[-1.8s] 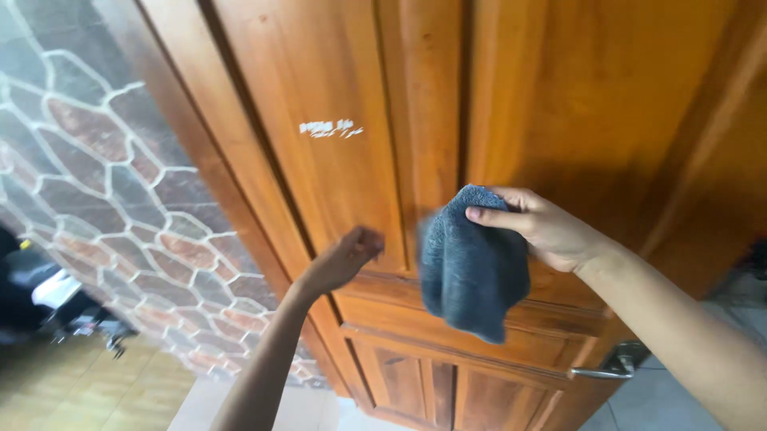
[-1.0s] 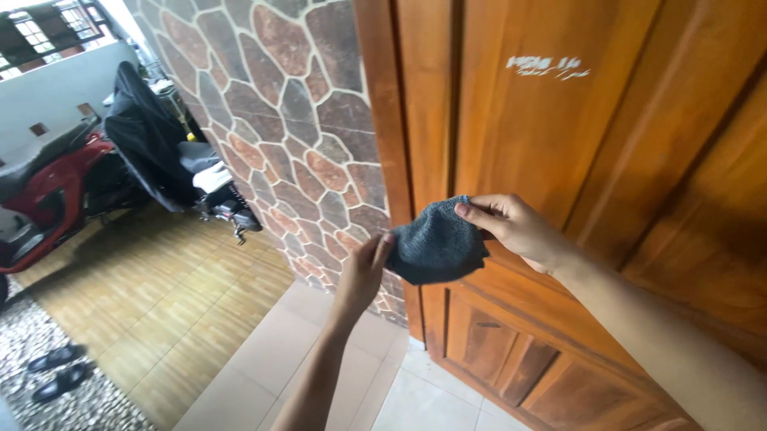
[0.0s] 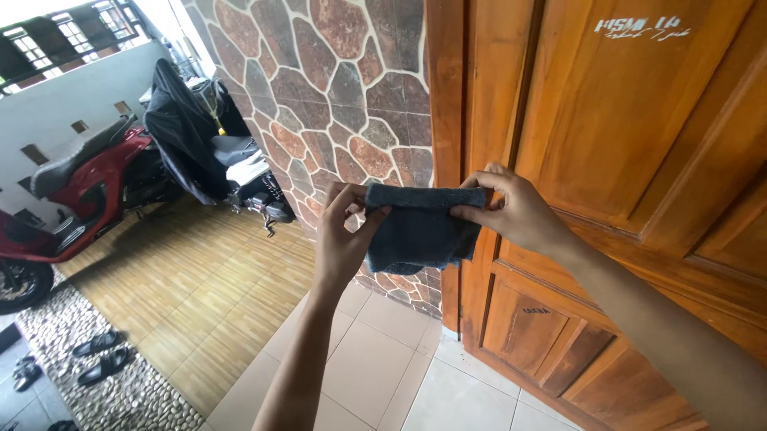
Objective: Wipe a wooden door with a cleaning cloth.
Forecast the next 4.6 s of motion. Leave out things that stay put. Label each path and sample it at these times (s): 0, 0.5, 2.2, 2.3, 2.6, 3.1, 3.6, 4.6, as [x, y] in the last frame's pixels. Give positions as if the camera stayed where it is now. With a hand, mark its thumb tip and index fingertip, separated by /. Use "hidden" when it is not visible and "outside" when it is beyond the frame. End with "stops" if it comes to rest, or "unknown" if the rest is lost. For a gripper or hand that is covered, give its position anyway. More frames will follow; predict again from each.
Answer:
blue-grey cleaning cloth: [422, 227] [487, 218] outside outside outside outside outside hidden
left hand: [387, 207]/[375, 197] [444, 188]/[437, 153] outside outside outside outside outside outside
right hand: [456, 216]/[462, 201] [521, 195]/[478, 192] unknown

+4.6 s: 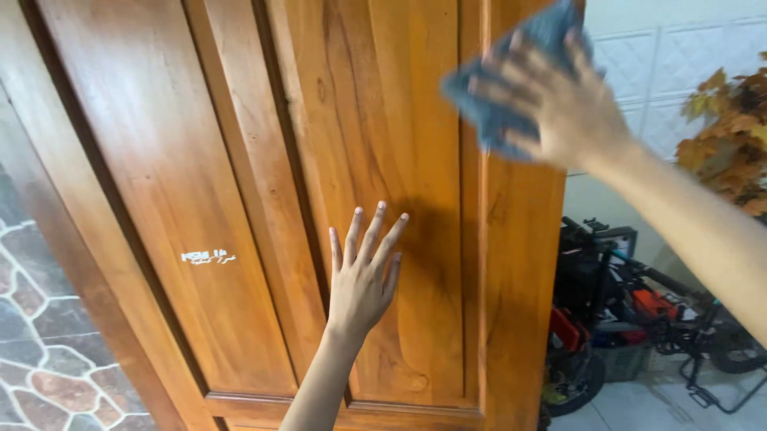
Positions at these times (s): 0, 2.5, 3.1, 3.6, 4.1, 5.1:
blue-grey cleaning cloth: [521, 81] hidden hidden [82, 83] [119, 82] hidden
left hand: [398, 255]/[404, 216] [144, 162]/[124, 135] [125, 167]/[105, 140] [99, 177]/[76, 149] [82, 180]/[64, 148] [24, 263]/[23, 230]

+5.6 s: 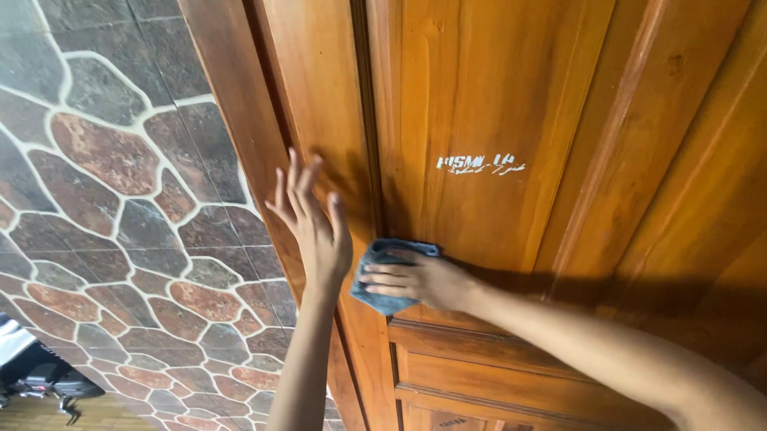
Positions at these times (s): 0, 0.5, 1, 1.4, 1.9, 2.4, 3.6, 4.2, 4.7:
blue-grey cleaning cloth: [393, 273] [499, 55] [442, 302] [496, 135] [473, 229] [610, 168] outside outside outside
left hand: [333, 195]/[315, 161] [367, 238]/[351, 203] [380, 237]/[348, 203] [379, 240]/[351, 206] [379, 238]/[351, 207] [381, 242]/[354, 209] [665, 195]/[674, 152] [681, 177]/[670, 138] [687, 177]/[675, 136]
right hand: [405, 284]/[366, 279] [490, 90]/[481, 31] [449, 309]/[417, 291] [494, 164]/[471, 138] [462, 263]/[444, 225] [607, 183]/[572, 158] outside outside unknown

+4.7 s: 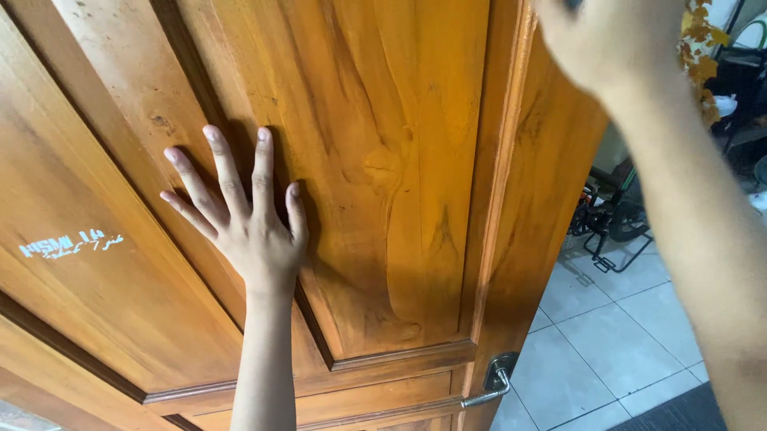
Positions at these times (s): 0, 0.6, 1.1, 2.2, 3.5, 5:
blue-grey cleaning cloth: [524, 166] [534, 170] hidden hidden [522, 317] [262, 326]
left hand: [294, 176]/[265, 130] [293, 174]/[266, 129] [287, 175]/[260, 127] [405, 124]/[399, 61] [390, 288]/[400, 257] [160, 421]/[136, 397]

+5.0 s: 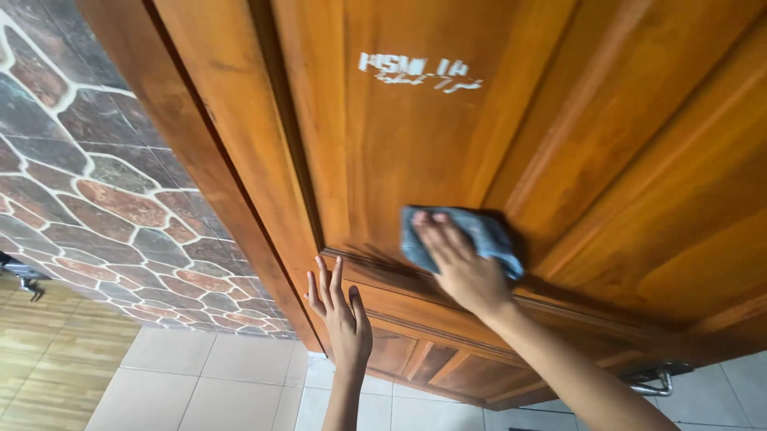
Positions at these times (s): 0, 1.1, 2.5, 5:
blue-grey cleaning cloth: [458, 241] [523, 319] [284, 222] [365, 67]
left hand: [353, 289]/[341, 260] [344, 284]/[331, 259] [258, 289]/[242, 268] [300, 145]/[222, 98]
right hand: [432, 260]/[418, 222] [530, 317]/[480, 312] [279, 224]/[237, 217] [357, 95]/[285, 66]

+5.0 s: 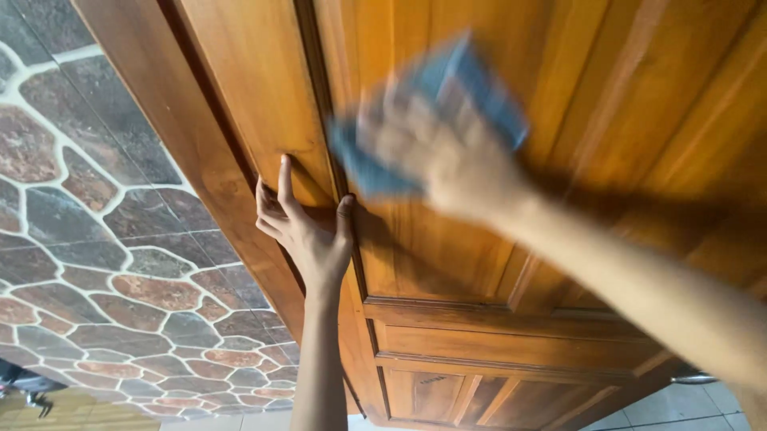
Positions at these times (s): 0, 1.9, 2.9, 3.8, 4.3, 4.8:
blue-grey cleaning cloth: [425, 120] hidden hidden outside outside outside
left hand: [352, 196]/[281, 163] [336, 202]/[264, 167] [506, 156]/[523, 100] [714, 134]/outside [726, 144]/[746, 91] [719, 147]/[727, 96]

